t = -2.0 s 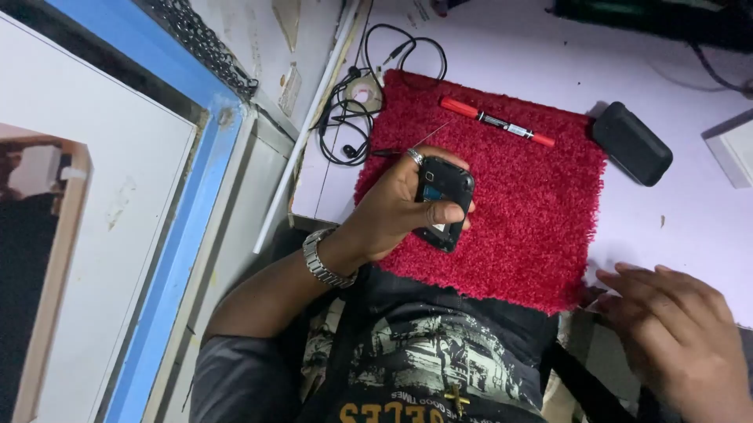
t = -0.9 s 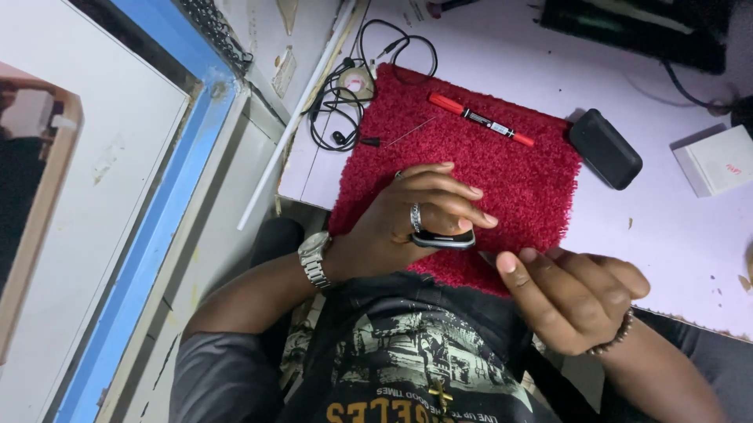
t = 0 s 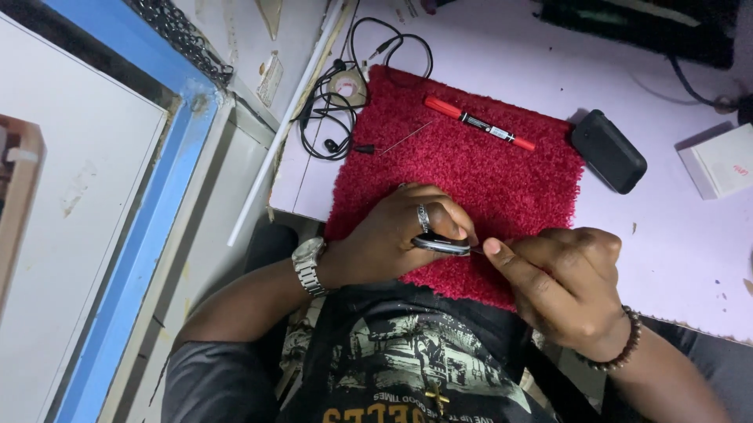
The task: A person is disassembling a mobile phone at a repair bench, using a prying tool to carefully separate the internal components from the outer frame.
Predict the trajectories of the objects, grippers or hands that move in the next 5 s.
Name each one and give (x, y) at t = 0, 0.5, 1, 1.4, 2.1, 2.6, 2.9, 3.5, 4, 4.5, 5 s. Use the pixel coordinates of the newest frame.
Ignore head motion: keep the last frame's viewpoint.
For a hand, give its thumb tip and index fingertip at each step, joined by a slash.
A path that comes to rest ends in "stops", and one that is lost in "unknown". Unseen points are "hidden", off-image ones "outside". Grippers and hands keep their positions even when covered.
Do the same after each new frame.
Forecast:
black mobile phone: (441, 244) (440, 239) (438, 218) (450, 206) (447, 222) (453, 251) (453, 249) (453, 248) (458, 250) (459, 254) (453, 268)
silver utility knife blade: (479, 248) (477, 246) (553, 241) (500, 242) (512, 227) (502, 250) (501, 246) (498, 244) (489, 247) (491, 249) (485, 256)
left hand: (462, 256)/(460, 239) (460, 251)/(460, 233) (465, 227)/(490, 186) (458, 200)/(461, 175) (410, 178)/(489, 185) (438, 228)/(491, 239) (436, 228)/(489, 240) (437, 228)/(489, 239) (438, 254)/(488, 245) (444, 241)/(487, 248) (442, 247)/(477, 274)
right hand: (513, 258)/(491, 244) (507, 251)/(494, 250) (572, 240)/(571, 235) (504, 261)/(504, 245) (520, 248)/(505, 230) (526, 244)/(521, 252) (533, 242)/(521, 251) (523, 242)/(518, 248) (512, 257)/(506, 250) (516, 248)/(514, 258) (523, 257)/(495, 272)

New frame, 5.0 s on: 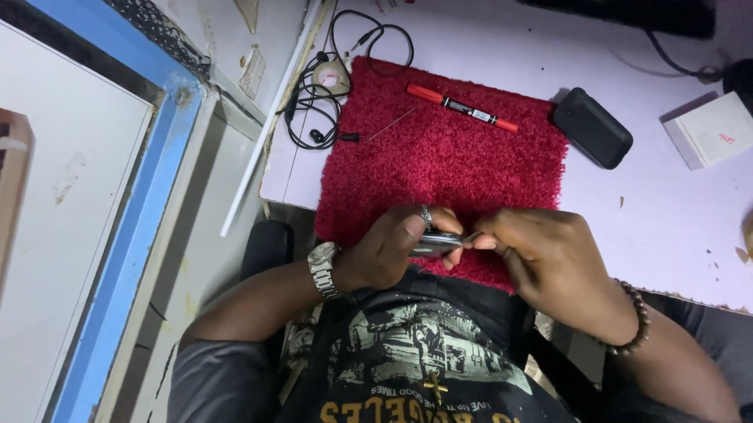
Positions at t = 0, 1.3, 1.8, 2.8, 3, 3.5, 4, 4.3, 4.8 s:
black mobile phone: (437, 244) (431, 227) (421, 237) (420, 197) (428, 190) (415, 176) stops
silver utility knife blade: (472, 236) (462, 212) (460, 226) (463, 230) (471, 217) (489, 191) (475, 200) (466, 201) (464, 203)
left hand: (423, 223)/(462, 251) (408, 193)/(448, 209) (406, 182)/(444, 227) (403, 155)/(399, 127) (423, 160)/(403, 123) (437, 191)/(401, 139) (435, 194)/(407, 151) stops
right hand: (509, 235)/(481, 250) (474, 239)/(468, 228) (470, 237)/(467, 238) (444, 245)/(445, 202) (443, 240)/(452, 190) (480, 204)/(483, 189) (488, 205)/(489, 207) (484, 213)/(484, 202) (476, 208)/(479, 210)

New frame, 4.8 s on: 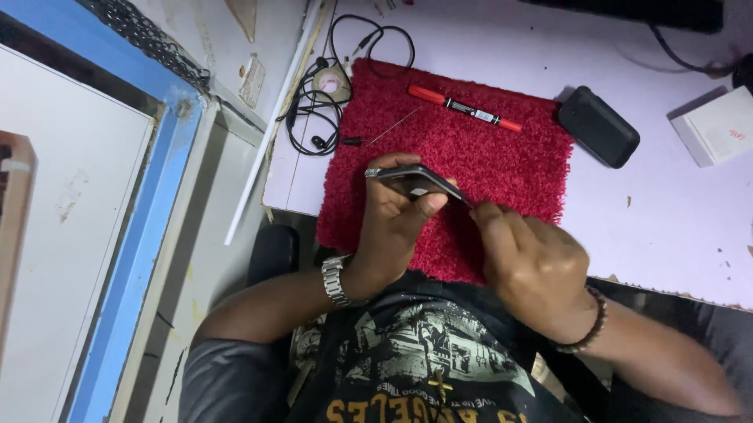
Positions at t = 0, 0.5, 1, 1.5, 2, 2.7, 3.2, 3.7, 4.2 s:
black mobile phone: (424, 183) (422, 180) (413, 178) (410, 180) (410, 177) (413, 183) (439, 198) (455, 208) (461, 212)
silver utility knife blade: (471, 208) (478, 202) (467, 203) (466, 203) (467, 201) (467, 207) (473, 175) (488, 188) (488, 188)
left hand: (441, 200)/(413, 161) (438, 194)/(417, 164) (432, 186)/(408, 164) (435, 192)/(404, 162) (432, 185)/(407, 164) (426, 198)/(404, 159) (451, 203)/(431, 152) (464, 215)/(453, 160) (476, 231)/(462, 152)
right hand: (483, 213)/(486, 214) (480, 212)/(480, 212) (479, 226)/(479, 207) (485, 228)/(477, 212) (474, 217)/(466, 222) (483, 223)/(484, 218) (485, 191)/(483, 166) (483, 217)/(474, 179) (493, 224)/(481, 187)

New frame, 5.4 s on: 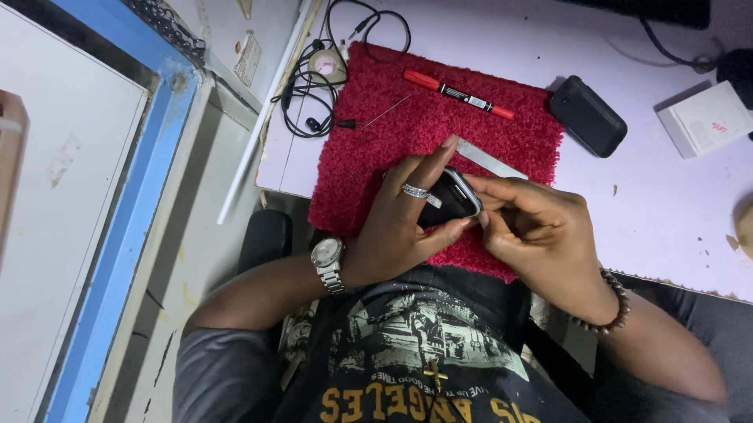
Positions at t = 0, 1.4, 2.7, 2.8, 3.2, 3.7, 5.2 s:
black mobile phone: (446, 200) (434, 190) (436, 185) (427, 185) (417, 176) (418, 176) (452, 179)
left hand: (468, 220)/(452, 145) (410, 157)/(410, 118) (396, 135)/(387, 111) (413, 154)/(396, 129) (432, 160)/(404, 127) (434, 156)/(416, 131) (481, 219)/(453, 130)
right hand: (477, 217)/(468, 181) (478, 222)/(463, 168) (473, 199)/(473, 178) (455, 212)/(456, 195) (450, 215)/(440, 182) (452, 212)/(442, 179) (458, 205)/(450, 167)

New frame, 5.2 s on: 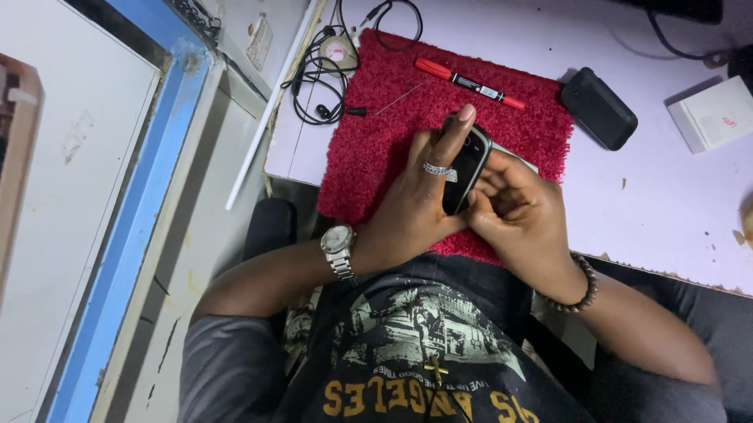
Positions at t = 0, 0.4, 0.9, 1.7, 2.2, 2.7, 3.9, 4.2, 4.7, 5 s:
black mobile phone: (464, 168) (469, 170) (471, 172) (478, 184) (476, 193) (475, 194) (430, 150) (414, 140) (460, 179) (476, 171)
left hand: (491, 210)/(468, 118) (491, 213)/(469, 122) (487, 219)/(469, 123) (487, 233)/(471, 142) (486, 235)/(474, 150) (483, 229)/(472, 154) (448, 201)/(436, 96) (423, 189)/(442, 125) (450, 223)/(487, 125) (467, 202)/(508, 128)
right hand: (470, 195)/(462, 156) (474, 196)/(476, 160) (486, 189)/(511, 120) (503, 185)/(504, 147) (507, 192)/(500, 166) (503, 200)/(496, 172) (486, 221)/(482, 185) (499, 241)/(481, 214) (477, 320)/(489, 256) (512, 212)/(527, 133)

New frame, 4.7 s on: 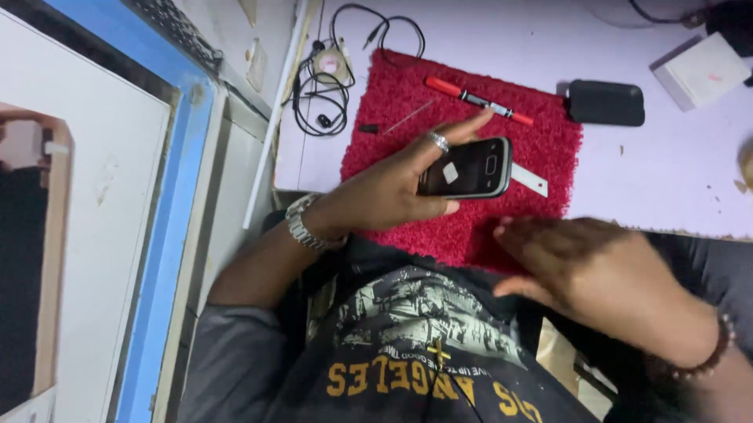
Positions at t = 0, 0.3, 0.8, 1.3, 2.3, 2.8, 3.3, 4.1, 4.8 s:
black mobile phone: (465, 169) (478, 160) (472, 167) (474, 175) (463, 161) (459, 162) (460, 162) (465, 166) (467, 168)
silver utility knife blade: (525, 177) (525, 177) (525, 177) (525, 177) (487, 159) (500, 155) (487, 166) (480, 163) (488, 167)
left hand: (461, 212)/(483, 116) (473, 190)/(503, 115) (464, 196)/(479, 124) (469, 205)/(481, 134) (472, 183)/(461, 127) (472, 182)/(460, 120) (470, 181)/(459, 124) (470, 185)/(471, 125) (468, 183)/(472, 127)
right hand: (499, 300)/(501, 239) (518, 193)/(521, 118) (483, 196)/(487, 131) (488, 202)/(489, 136) (495, 171)/(511, 178) (504, 164)/(512, 160) (494, 181)/(506, 189) (497, 177)/(498, 175) (503, 190)/(511, 187)

